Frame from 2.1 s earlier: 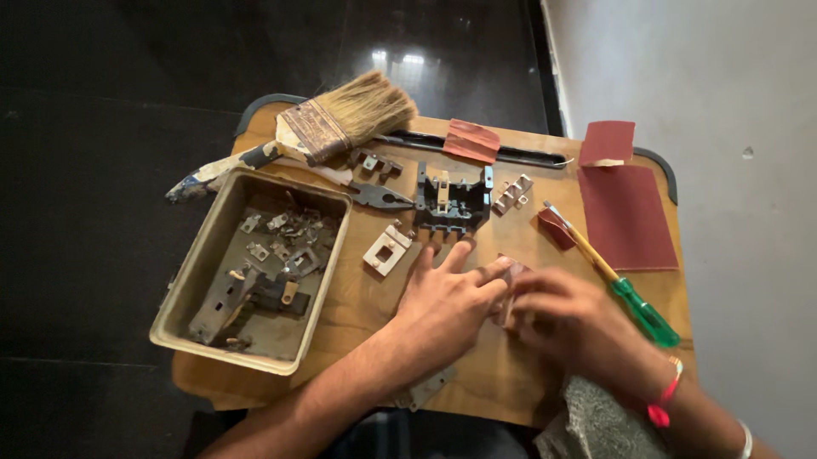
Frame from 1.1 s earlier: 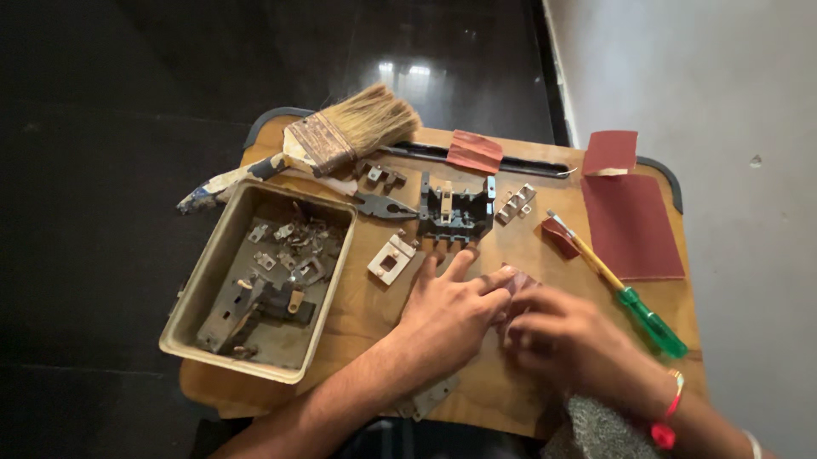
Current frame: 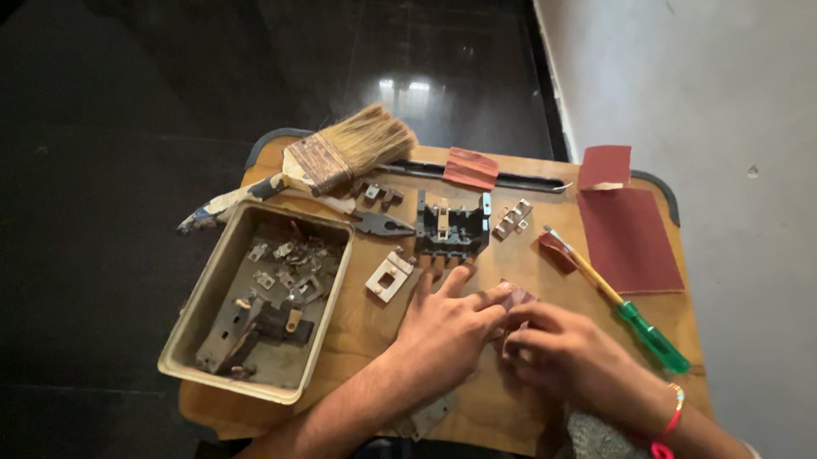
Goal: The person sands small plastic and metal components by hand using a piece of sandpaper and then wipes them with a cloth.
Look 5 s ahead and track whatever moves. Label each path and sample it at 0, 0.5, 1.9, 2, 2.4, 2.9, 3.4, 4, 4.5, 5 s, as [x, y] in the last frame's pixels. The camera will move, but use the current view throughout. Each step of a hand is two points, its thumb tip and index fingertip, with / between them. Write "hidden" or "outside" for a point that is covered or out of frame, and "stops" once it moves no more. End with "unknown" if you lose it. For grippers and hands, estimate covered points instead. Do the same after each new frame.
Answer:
left hand: [485, 340]/[501, 315] [494, 335]/[499, 313] [490, 334]/[493, 319] [478, 337]/[491, 320] [490, 329]/[491, 318] [484, 331]/[491, 317] [480, 330]/[496, 309] [480, 326]/[492, 315] [478, 324]/[492, 313] [467, 341]/[488, 323]
right hand: [520, 366]/[514, 350] [510, 370]/[507, 351] [531, 320]/[529, 304] [526, 371]/[515, 350] [530, 324]/[533, 305] [523, 323]/[523, 307] [519, 319]/[520, 302] [513, 360]/[508, 343] [505, 362]/[498, 343] [513, 351]/[506, 328]

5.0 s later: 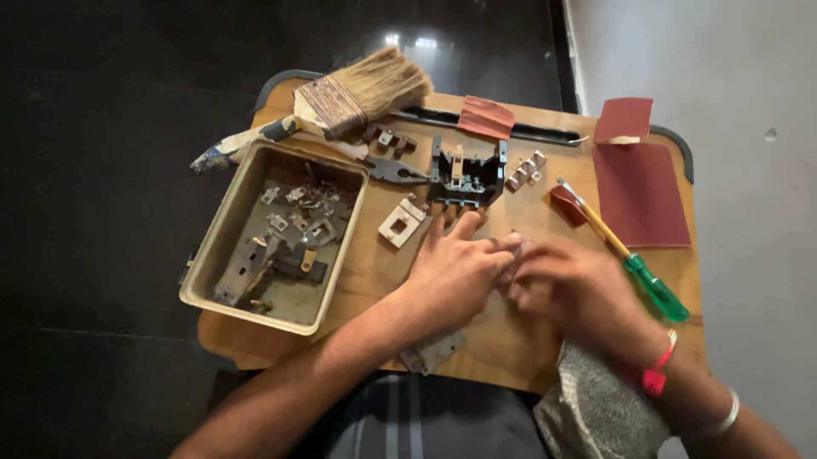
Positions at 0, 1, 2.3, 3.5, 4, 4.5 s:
small slotted metal contact strip: hidden hidden [603, 264] [573, 267] [574, 283] [562, 294]
left hand: [476, 292]/[498, 275] [484, 282]/[500, 271] [500, 281]/[504, 268] [551, 276]/[549, 271] [555, 312]/[557, 303] [541, 314]/[553, 300]
right hand: [522, 301]/[517, 278] [528, 277]/[532, 263] [621, 262]/[617, 264] [600, 271]/[604, 260] [557, 307]/[588, 258] [556, 307]/[580, 262]

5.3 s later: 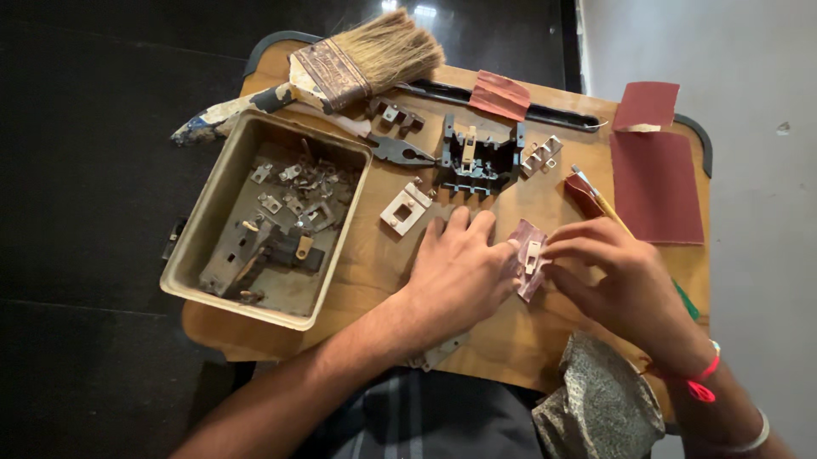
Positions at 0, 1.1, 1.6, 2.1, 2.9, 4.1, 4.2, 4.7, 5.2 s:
small worn sandpaper piece: [527, 263] [511, 254] [511, 265] [521, 264] [519, 260] [524, 270] [516, 259] [519, 261] [520, 273]
left hand: [514, 286]/[510, 251] [507, 298]/[516, 230] [510, 305]/[515, 236] [506, 272]/[520, 236] [502, 280]/[517, 245] [499, 273]/[520, 245] [507, 272]/[522, 245] [506, 275]/[516, 249] [499, 278]/[522, 242]
right hand: [550, 275]/[547, 252] [518, 278]/[520, 260] [526, 268]/[527, 251] [533, 299]/[529, 282] [525, 298]/[514, 276] [537, 255]/[543, 247] [514, 311]/[502, 287] [533, 303]/[509, 281] [543, 277]/[549, 269]

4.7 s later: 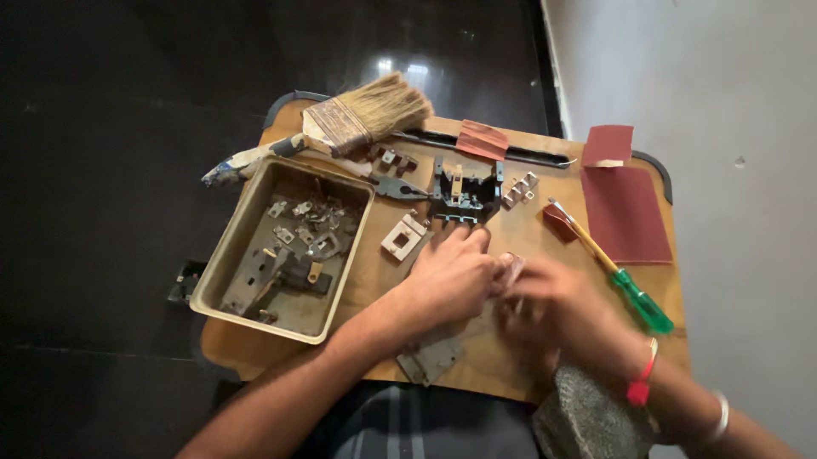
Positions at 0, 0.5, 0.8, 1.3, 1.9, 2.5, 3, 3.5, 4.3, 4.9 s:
left hand: [496, 292]/[504, 268] [490, 295]/[509, 261] [496, 295]/[511, 265] [487, 293]/[512, 261] [492, 287]/[510, 259] [496, 283]/[510, 260] [483, 292]/[512, 258] [478, 291]/[510, 261] [494, 290]/[509, 268] [485, 290]/[511, 262]
right hand: [523, 318]/[500, 297] [530, 293]/[535, 285] [516, 308]/[505, 285] [528, 285]/[531, 271] [518, 299]/[518, 278] [502, 315]/[498, 296] [504, 315]/[497, 282] [511, 313]/[496, 282] [511, 324]/[498, 296] [519, 326]/[515, 305]

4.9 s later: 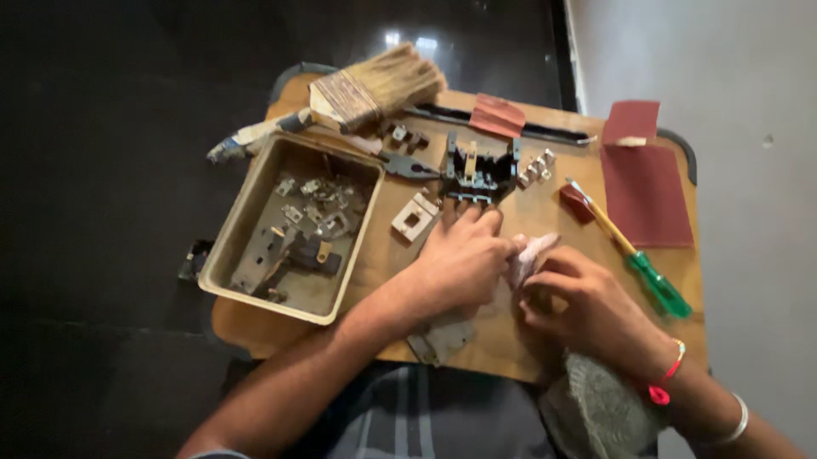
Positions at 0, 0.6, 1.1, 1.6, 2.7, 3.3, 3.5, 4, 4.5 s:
small worn sandpaper piece: [529, 260] [534, 271] [517, 269] [513, 262] [522, 277] [566, 254] stops
small slotted metal contact strip: hidden [571, 273] hidden hidden hidden [610, 253] [596, 254] [571, 245] hidden
grey speckled cloth: [600, 408] [600, 408] [600, 408] [600, 408] [600, 408] [600, 408] [600, 408] [610, 382] [609, 346]
left hand: [495, 276]/[523, 248] [508, 275]/[516, 246] [504, 278]/[517, 244] [485, 283]/[515, 246] [494, 291]/[520, 249] [588, 269]/[589, 243] [576, 265]/[573, 259] [556, 250]/[554, 259] [593, 296]/[594, 285]
right hand: [529, 313]/[526, 292] [576, 289]/[582, 270] [527, 270]/[531, 251] [526, 277]/[528, 254] [542, 254]/[548, 238] [645, 243]/[618, 242] [623, 243]/[596, 246] [613, 378]/[610, 365] [605, 297]/[597, 267]

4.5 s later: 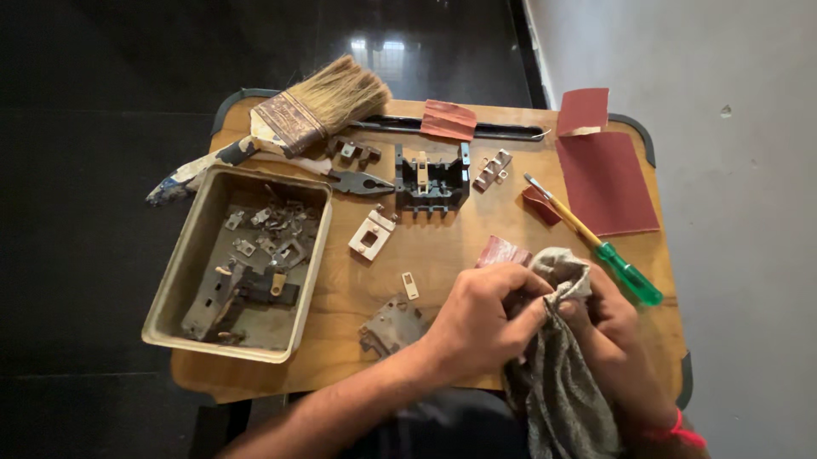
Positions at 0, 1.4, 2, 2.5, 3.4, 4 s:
small slotted metal contact strip: hidden [563, 278] [550, 269] [528, 266] [468, 213] [436, 185]
grey speckled cloth: [559, 357] [569, 357] [569, 372] [567, 378] [560, 404] [580, 402]
left hand: [544, 302]/[545, 290] [548, 268]/[549, 268] [536, 276]/[536, 274] [511, 266]/[514, 264] [435, 153]/[416, 133] [478, 261]/[466, 254]
right hand: [560, 300]/[551, 269] [571, 262]/[556, 250] [547, 267]/[563, 275] [558, 311]/[556, 292] [561, 361]/[547, 352] [542, 262]/[545, 265]

